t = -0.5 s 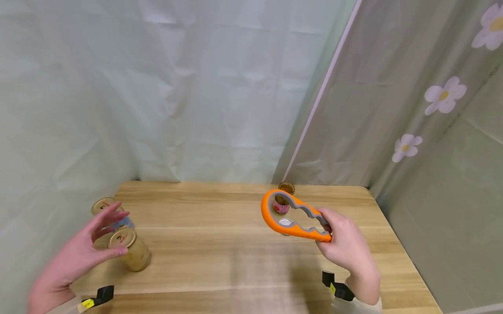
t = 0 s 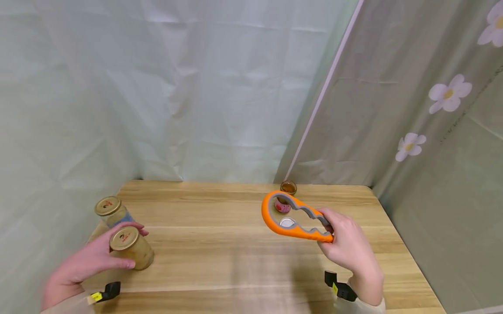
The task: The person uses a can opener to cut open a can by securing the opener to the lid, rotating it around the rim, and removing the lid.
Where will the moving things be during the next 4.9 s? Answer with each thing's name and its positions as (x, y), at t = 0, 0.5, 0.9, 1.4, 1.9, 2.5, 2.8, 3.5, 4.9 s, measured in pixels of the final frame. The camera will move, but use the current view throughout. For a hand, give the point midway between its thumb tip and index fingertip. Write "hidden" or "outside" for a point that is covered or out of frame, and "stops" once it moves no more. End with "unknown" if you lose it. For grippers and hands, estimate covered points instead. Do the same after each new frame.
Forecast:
orange and gray jar opener: (296, 217) (296, 218) (296, 217) (296, 217) (297, 217) (297, 218) (293, 215) (285, 212) (255, 221)
slim glass jar of yellow food: (135, 250) (135, 250) (135, 250) (136, 248) (138, 244) (170, 228) (192, 217) (230, 223) (250, 231)
small gold jar lid: (124, 238) (124, 238) (125, 237) (126, 236) (129, 234) (162, 219) (187, 208) (230, 212) (251, 221)
left hand: (129, 244) (136, 245) (136, 248) (138, 251) (140, 250) (174, 230) (197, 221) (234, 229) (254, 233)
right hand: (313, 229) (313, 230) (312, 228) (313, 228) (314, 228) (312, 229) (308, 224) (300, 218) (272, 220)

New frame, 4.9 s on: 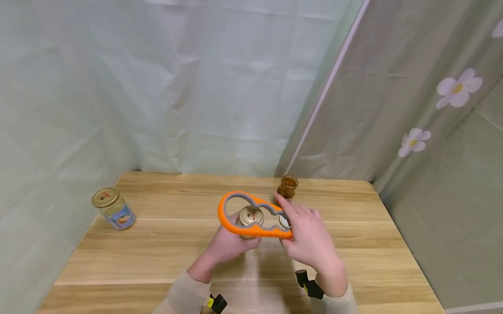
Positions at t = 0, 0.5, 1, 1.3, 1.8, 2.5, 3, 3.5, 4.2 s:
orange and gray jar opener: (255, 216) (251, 218) (251, 220) (251, 221) (250, 223) (251, 224) (252, 230) (254, 234) (258, 238)
slim glass jar of yellow food: (249, 227) (253, 229) (254, 231) (255, 232) (255, 233) (255, 235) (255, 239) (256, 242) (258, 243)
small gold jar lid: (251, 216) (255, 220) (257, 222) (258, 223) (259, 224) (259, 225) (260, 231) (263, 234) (265, 237)
left hand: (254, 228) (256, 232) (257, 236) (258, 235) (260, 235) (260, 237) (264, 243) (265, 245) (266, 253)
right hand: (272, 216) (269, 217) (269, 218) (268, 221) (268, 223) (268, 224) (268, 228) stops

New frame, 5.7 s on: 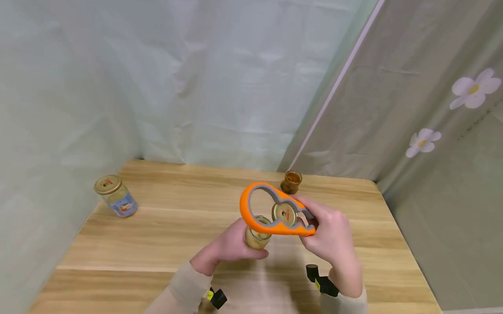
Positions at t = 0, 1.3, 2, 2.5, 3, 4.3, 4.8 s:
orange and gray jar opener: (277, 210) (295, 204) (302, 199) (302, 197) (301, 197) (303, 196) (311, 192)
slim glass jar of yellow food: (257, 235) (251, 222) (256, 194) (261, 182) stops
small gold jar lid: (284, 214) (301, 208) (307, 204) (306, 200) (305, 201) (308, 200) (315, 197)
left hand: (262, 245) (256, 230) (259, 198) (263, 184) (265, 182) (251, 187) (231, 184)
right hand: (289, 212) (306, 209) (312, 208) (308, 206) (307, 204) (309, 205) (314, 202)

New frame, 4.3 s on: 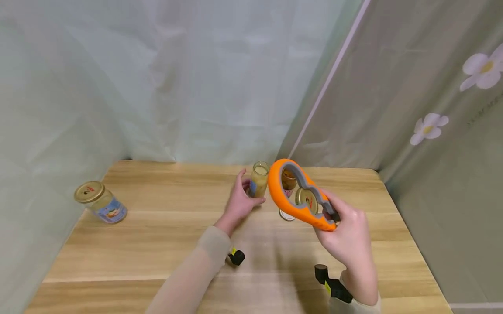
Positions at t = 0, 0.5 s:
left hand: (247, 184) (225, 183)

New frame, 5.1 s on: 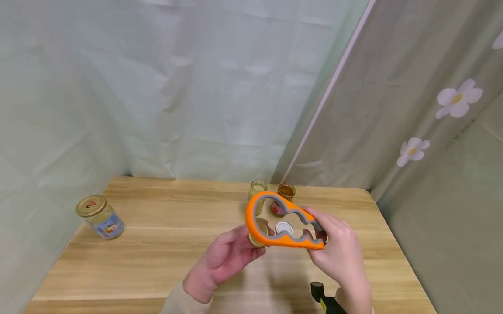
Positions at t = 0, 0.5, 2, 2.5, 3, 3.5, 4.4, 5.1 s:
orange and gray jar opener: (284, 222) (294, 220) (303, 215) (302, 216) (298, 217) (298, 217) (294, 219) (288, 221)
left hand: (250, 228) (252, 227) (254, 226) (253, 226) (254, 228) (255, 230) (249, 224) (203, 199)
right hand: (297, 221) (305, 221) (314, 217) (312, 218) (308, 218) (308, 219) (305, 220) (300, 222)

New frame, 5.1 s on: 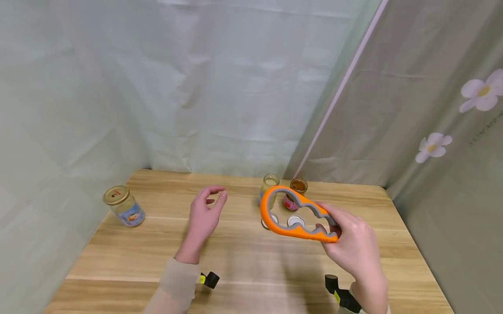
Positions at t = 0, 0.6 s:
left hand: (217, 192) (162, 179)

